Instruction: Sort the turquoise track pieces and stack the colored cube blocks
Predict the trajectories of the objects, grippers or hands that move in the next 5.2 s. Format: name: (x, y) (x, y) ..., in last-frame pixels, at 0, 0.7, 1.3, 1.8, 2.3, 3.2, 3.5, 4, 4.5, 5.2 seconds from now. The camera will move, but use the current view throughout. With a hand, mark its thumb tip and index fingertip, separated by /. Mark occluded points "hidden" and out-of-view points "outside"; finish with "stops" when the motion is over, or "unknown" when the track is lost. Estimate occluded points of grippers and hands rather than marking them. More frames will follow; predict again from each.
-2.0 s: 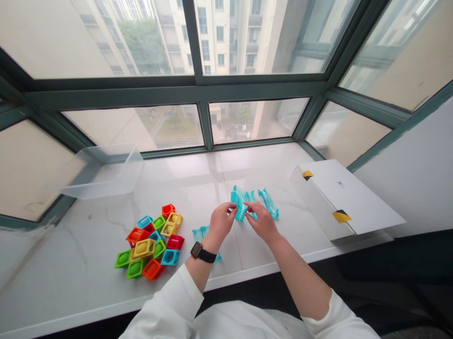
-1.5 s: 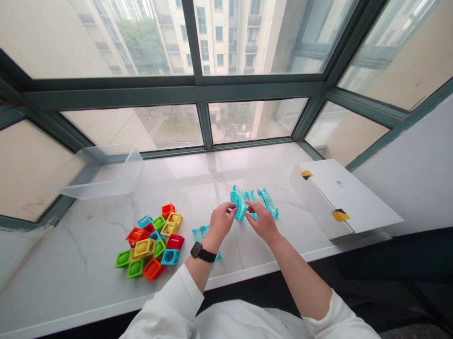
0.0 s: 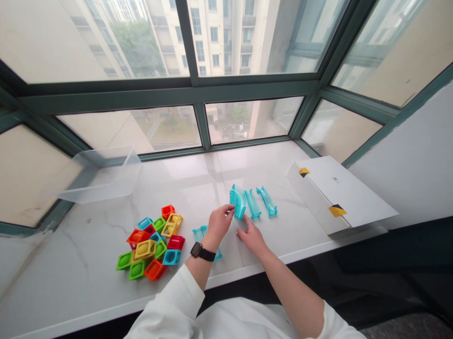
straight turquoise track piece: (211, 242) (211, 242) (211, 242) (211, 242) (222, 243) (223, 243) (224, 242) (229, 249) (229, 247) (232, 241)
left hand: (233, 210)/(236, 207) (231, 212)/(234, 208) (225, 215)/(227, 209) (204, 255)/(205, 246) (206, 259)/(214, 244) (220, 255)/(220, 258) (219, 254)/(221, 256) (221, 256)/(221, 259) (220, 259)/(224, 258) (218, 257)/(224, 253)
right hand: (239, 229)/(242, 214) (238, 229)/(238, 214) (238, 231)/(239, 215) (220, 246)/(219, 235) (232, 247)/(226, 239) (225, 258)/(225, 252) (225, 258)/(225, 254) (234, 241)/(232, 242) (240, 231)/(233, 243) (227, 247)/(228, 251)

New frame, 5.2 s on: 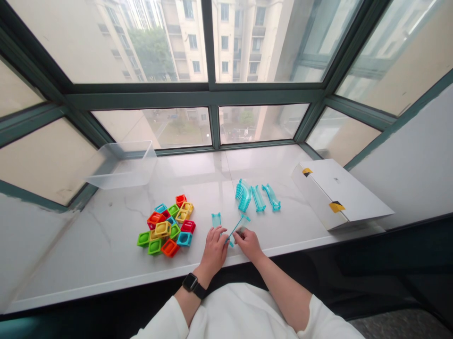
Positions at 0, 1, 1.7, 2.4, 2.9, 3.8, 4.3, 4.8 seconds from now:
straight turquoise track piece: (239, 228) (228, 222) (229, 228) (274, 193) (259, 197) stops
right hand: (234, 233)/(234, 237) (229, 241)/(225, 231) (237, 247)/(233, 233) (272, 208)/(273, 199) (258, 205)/(259, 199) stops

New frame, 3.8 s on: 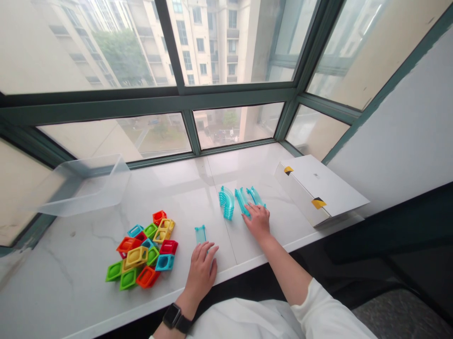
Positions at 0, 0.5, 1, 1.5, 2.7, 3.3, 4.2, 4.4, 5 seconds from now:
straight turquoise track piece: (202, 240) (202, 240) (202, 240) (202, 240) (211, 237) (208, 241) (219, 247) (211, 242) (203, 241)
left hand: (212, 260)/(219, 248) (211, 260)/(219, 250) (211, 260)/(219, 250) (208, 256)/(210, 243) (209, 253)/(210, 245) (206, 250)/(209, 258) (216, 256)/(216, 261) (209, 252)/(212, 255) (205, 254)/(209, 249)
right hand: (245, 213)/(244, 205) (245, 213)/(245, 206) (245, 213)/(245, 206) (248, 219)/(249, 209) (214, 252)/(212, 249) (211, 259)/(208, 252) (228, 228)/(221, 245) (219, 242)/(216, 238) (208, 265)/(204, 244)

